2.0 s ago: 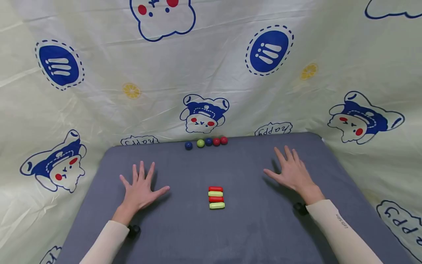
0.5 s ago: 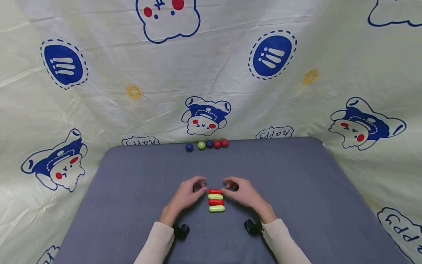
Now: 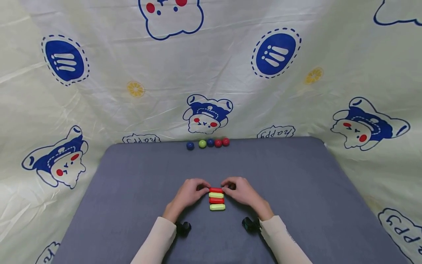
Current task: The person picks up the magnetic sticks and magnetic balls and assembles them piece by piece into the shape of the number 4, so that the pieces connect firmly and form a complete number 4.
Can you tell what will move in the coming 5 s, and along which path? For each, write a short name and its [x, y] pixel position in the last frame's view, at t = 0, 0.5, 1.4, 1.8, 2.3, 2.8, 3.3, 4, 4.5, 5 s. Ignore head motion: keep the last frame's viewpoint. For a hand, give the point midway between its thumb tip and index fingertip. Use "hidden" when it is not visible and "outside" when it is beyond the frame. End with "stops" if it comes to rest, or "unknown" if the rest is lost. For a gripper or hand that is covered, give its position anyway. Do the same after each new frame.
red magnetic stick: [216, 190] [217, 190] [217, 179] stops
left hand: [217, 188] [219, 189] [220, 178] [219, 174] [220, 174] [220, 175] [221, 167] [222, 145] [232, 144] [229, 146]
right hand: [229, 187] [229, 189] [229, 177] stops

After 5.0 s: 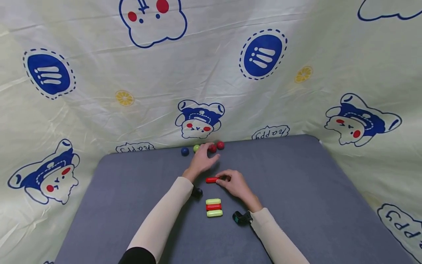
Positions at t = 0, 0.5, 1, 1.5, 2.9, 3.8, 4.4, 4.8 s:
red magnetic ball: [212, 148] [215, 155] [214, 158] [205, 164] [199, 181] stops
left hand: [224, 149] [223, 153] [223, 156] [214, 162] [208, 179] stops

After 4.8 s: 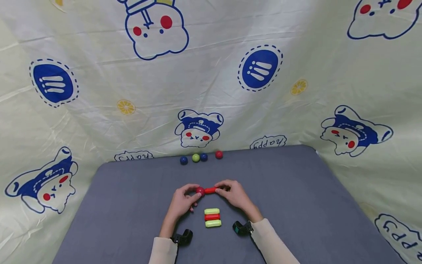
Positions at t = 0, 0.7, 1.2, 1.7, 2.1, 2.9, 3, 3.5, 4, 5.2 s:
red magnetic ball: [219, 155] [219, 155] [219, 155] [219, 155] [218, 154] [218, 154] [218, 154] [219, 159] [224, 169] [222, 184]
right hand: [222, 187] [222, 187] [223, 181] [228, 162] [229, 153] [226, 152] [226, 153] [227, 157] [233, 166] [231, 182]

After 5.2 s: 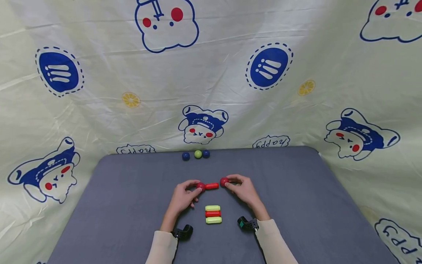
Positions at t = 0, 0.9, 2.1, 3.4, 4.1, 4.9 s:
red magnetic stick: [212, 186] [212, 186] [210, 187] [203, 184] stops
red magnetic ball: [200, 187] [201, 186] [198, 185] [200, 175] stops
red magnetic ball: [224, 182] [223, 184] [221, 188] [207, 194] [204, 196] [203, 196]
right hand: [233, 180] [231, 183] [230, 186] [217, 193] [217, 193] [220, 200]

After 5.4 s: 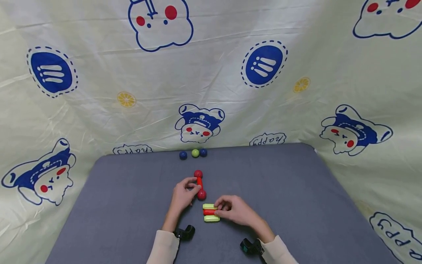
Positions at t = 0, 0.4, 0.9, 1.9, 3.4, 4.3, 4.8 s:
red magnetic stick: [210, 212] [210, 212] [211, 213] [212, 208] [214, 193] stops
right hand: [221, 209] [221, 210] [222, 210] [224, 205] [225, 191] stops

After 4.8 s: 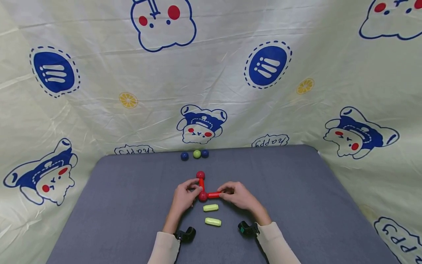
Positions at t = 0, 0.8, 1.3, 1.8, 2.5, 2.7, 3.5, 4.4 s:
right hand: [226, 192] [225, 192] [227, 191] [229, 187] [227, 182] [228, 182] [228, 176] [221, 163]

